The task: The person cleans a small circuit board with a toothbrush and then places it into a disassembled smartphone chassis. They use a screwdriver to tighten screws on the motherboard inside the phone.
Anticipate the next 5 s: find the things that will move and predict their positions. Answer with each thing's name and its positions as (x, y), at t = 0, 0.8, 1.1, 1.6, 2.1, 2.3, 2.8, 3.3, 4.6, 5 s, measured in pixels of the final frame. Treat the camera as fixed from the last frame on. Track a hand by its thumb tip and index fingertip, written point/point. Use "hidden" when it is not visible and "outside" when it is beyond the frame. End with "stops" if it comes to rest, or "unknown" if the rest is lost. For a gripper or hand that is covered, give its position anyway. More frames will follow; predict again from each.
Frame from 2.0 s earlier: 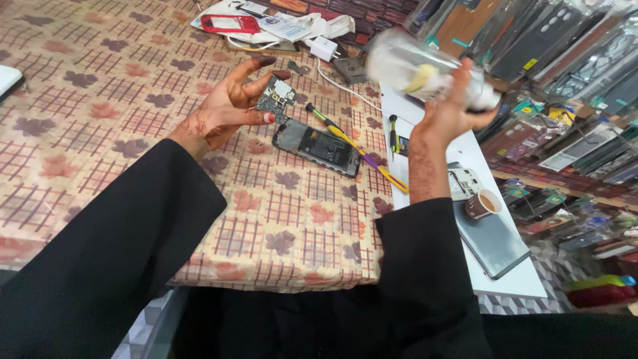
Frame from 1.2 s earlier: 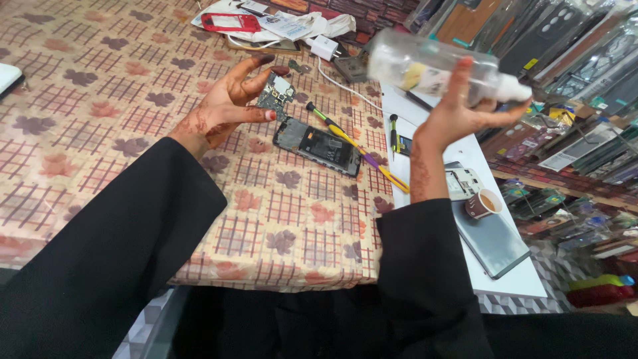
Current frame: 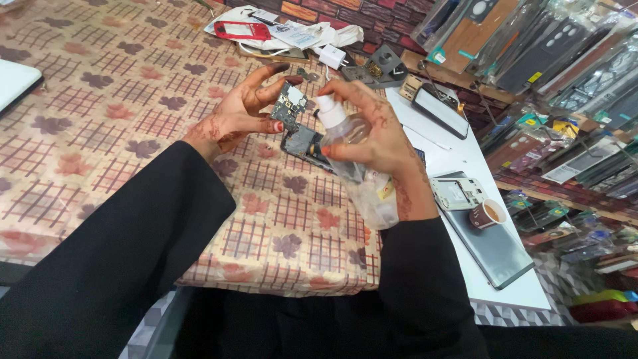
clear spray bottle: (361, 165) (502, 153) (526, 199) (587, 213) (603, 238) (592, 253) hidden hidden hidden hidden
small circuit board: (289, 105) (281, 113) (292, 137) (302, 187) (297, 195) (297, 195) (297, 195) (299, 193) (297, 176) (307, 169)
yellow and purple toothbrush: (372, 162) (372, 162) (372, 162) (372, 162) (372, 162) (372, 162) (372, 162) (372, 162) (372, 162) (383, 130)
open black smartphone chassis: (317, 150) (317, 150) (317, 150) (317, 150) (325, 154) (325, 153) (327, 157) (325, 155) (325, 156) (330, 143)
left hand: (280, 131)/(288, 64) (273, 93)/(295, 78) (276, 138)/(297, 97) (291, 180)/(321, 153) (288, 145)/(296, 122) (288, 160)/(288, 148) (296, 166)/(292, 156) (284, 198)/(292, 175) (288, 179)/(301, 166) (294, 178)/(310, 156)
right hand: (327, 152)/(320, 93) (546, 107)/(507, 58) (593, 139)/(555, 81) (599, 133)/(586, 96) (595, 187)/(622, 104) (584, 196)/(616, 118) (390, 120)/(387, 91) (321, 159)/(325, 138) (337, 180)/(344, 130) (363, 146)/(358, 111)

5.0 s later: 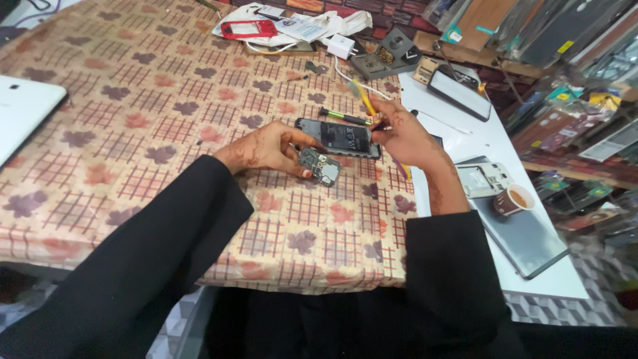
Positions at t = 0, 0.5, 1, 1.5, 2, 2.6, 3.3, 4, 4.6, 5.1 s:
small circuit board: (319, 166) (319, 167) (319, 164) (319, 168) (318, 166) (320, 166) (312, 169) (298, 142) (314, 142) (308, 139)
yellow and purple toothbrush: (381, 126) (419, 158) (404, 165) (412, 159) (421, 165) (435, 160) (439, 163) (449, 167) (492, 155) (514, 153)
left hand: (306, 175)/(321, 152) (303, 183)/(316, 154) (297, 183)/(320, 152) (301, 179)/(321, 156) (299, 178)/(318, 152) (299, 178)/(319, 156) (293, 170)/(310, 154) (288, 138)/(297, 127) (299, 136)/(306, 129) (296, 133)/(304, 126)
right hand: (375, 137)/(368, 102) (364, 175)/(357, 166) (342, 183)/(330, 172) (352, 171)/(341, 157) (347, 176)/(337, 162) (349, 166)/(343, 153) (352, 168)/(342, 155) (354, 172)/(342, 159) (366, 153)/(362, 139) (376, 144)/(375, 129)

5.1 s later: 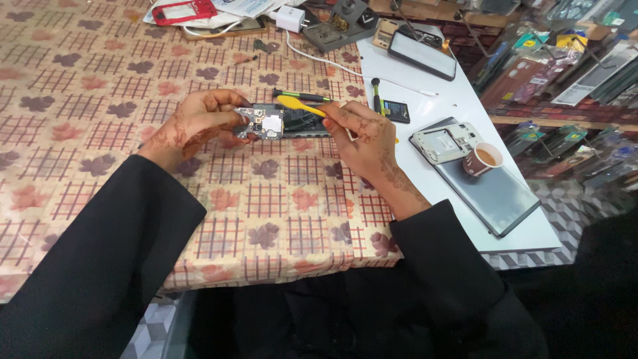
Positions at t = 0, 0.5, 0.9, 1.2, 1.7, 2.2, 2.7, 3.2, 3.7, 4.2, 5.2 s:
small circuit board: (259, 123) (255, 118) (267, 129) (278, 146) (276, 144) (274, 138) (276, 133) (293, 142) (290, 135) (291, 136) (270, 171)
yellow and purple toothbrush: (337, 119) (330, 131) (321, 138) (312, 144) (323, 145) (332, 123) (336, 127) (331, 131) (330, 134) (328, 140) (326, 159)
left hand: (242, 119)/(251, 110) (237, 112)/(246, 100) (249, 120)/(258, 118) (260, 134)/(272, 132) (258, 136)/(270, 132) (254, 133)/(267, 125) (254, 127)/(263, 118) (272, 141)/(283, 129) (285, 146)/(286, 122) (280, 145)/(281, 122) (259, 190)/(270, 143)
right hand: (325, 119)/(322, 104) (318, 135)/(310, 122) (312, 146)/(299, 133) (303, 155)/(290, 141) (311, 153)/(301, 141) (323, 125)/(318, 113) (311, 131)/(315, 109) (311, 134)/(308, 124) (308, 135)/(310, 124) (305, 142)/(305, 128) (324, 173)/(312, 158)

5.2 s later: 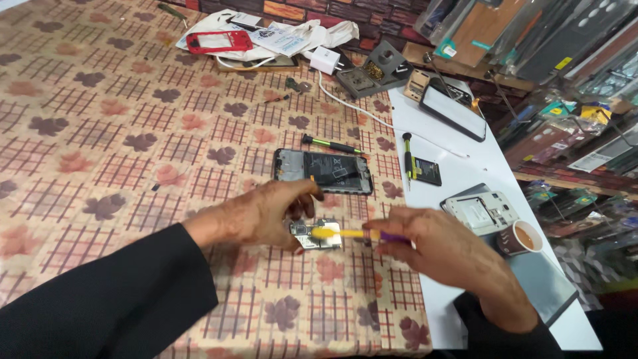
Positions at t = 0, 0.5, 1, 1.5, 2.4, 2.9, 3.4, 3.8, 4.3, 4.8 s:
small circuit board: (315, 234) (318, 231) (316, 226) (328, 228) stops
yellow and purple toothbrush: (381, 235) (358, 227) (365, 217) (352, 228) (356, 245) (376, 236) (396, 234) (404, 250) (401, 238) (383, 252)
left hand: (301, 255)/(319, 201) (303, 244)/(319, 185) (300, 239)/(314, 169) (306, 240)/(321, 170) (310, 220)/(326, 182) (316, 229)/(327, 187) (316, 245)/(325, 200) (316, 246)/(326, 217) (312, 247)/(330, 200) (317, 251)/(333, 201)
right hand: (377, 252)/(364, 229) (354, 250)/(342, 237) (371, 232)/(365, 217) (363, 240)/(351, 225) (365, 257)/(357, 241) (386, 243)/(382, 230) (392, 237)/(390, 227) (404, 260)/(393, 242) (393, 241)/(386, 230) (376, 253)/(365, 239)

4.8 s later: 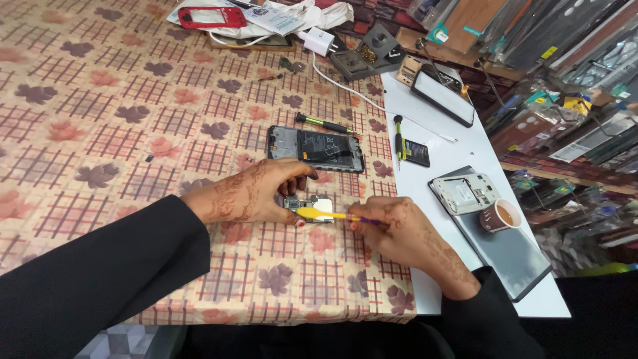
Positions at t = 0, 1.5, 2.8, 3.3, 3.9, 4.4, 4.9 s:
small circuit board: (307, 208) (264, 120) (264, 179) (270, 188) (278, 198) (291, 178) (280, 176)
yellow and purple toothbrush: (362, 218) (384, 187) (384, 187) (384, 187) (388, 183) (389, 203) (390, 203)
open black smartphone chassis: (315, 149) (320, 193) (309, 226) stops
left hand: (301, 228)/(314, 179) (261, 131)/(254, 108) (266, 199)/(283, 156) (284, 170)/(294, 162) (282, 222)/(291, 209) (302, 196)/(306, 187) (293, 194)/(301, 184)
right hand: (358, 227)/(347, 215) (343, 232)/(337, 198) (328, 290)/(317, 226) (325, 255)/(332, 204) (375, 195)/(375, 170) (369, 197)/(379, 185) (385, 195)/(386, 175)

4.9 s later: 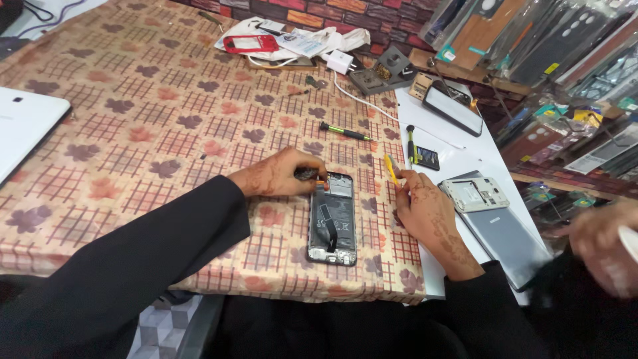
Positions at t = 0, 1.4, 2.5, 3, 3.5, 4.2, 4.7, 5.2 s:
yellow and purple toothbrush: (403, 191) (385, 187) (387, 164) (389, 165) (396, 174) (361, 173) (377, 163) (382, 162)
left hand: (317, 189)/(324, 180) (308, 208)/(305, 178) (307, 207)/(317, 151) (308, 209)/(317, 151) (308, 208)/(317, 154) stops
right hand: (400, 191)/(401, 174) (368, 196)/(360, 187) (371, 176)/(367, 166) (375, 180)/(369, 171) (384, 194)/(378, 185) (346, 189)/(338, 181) (361, 176)/(356, 166) (367, 180)/(360, 169)

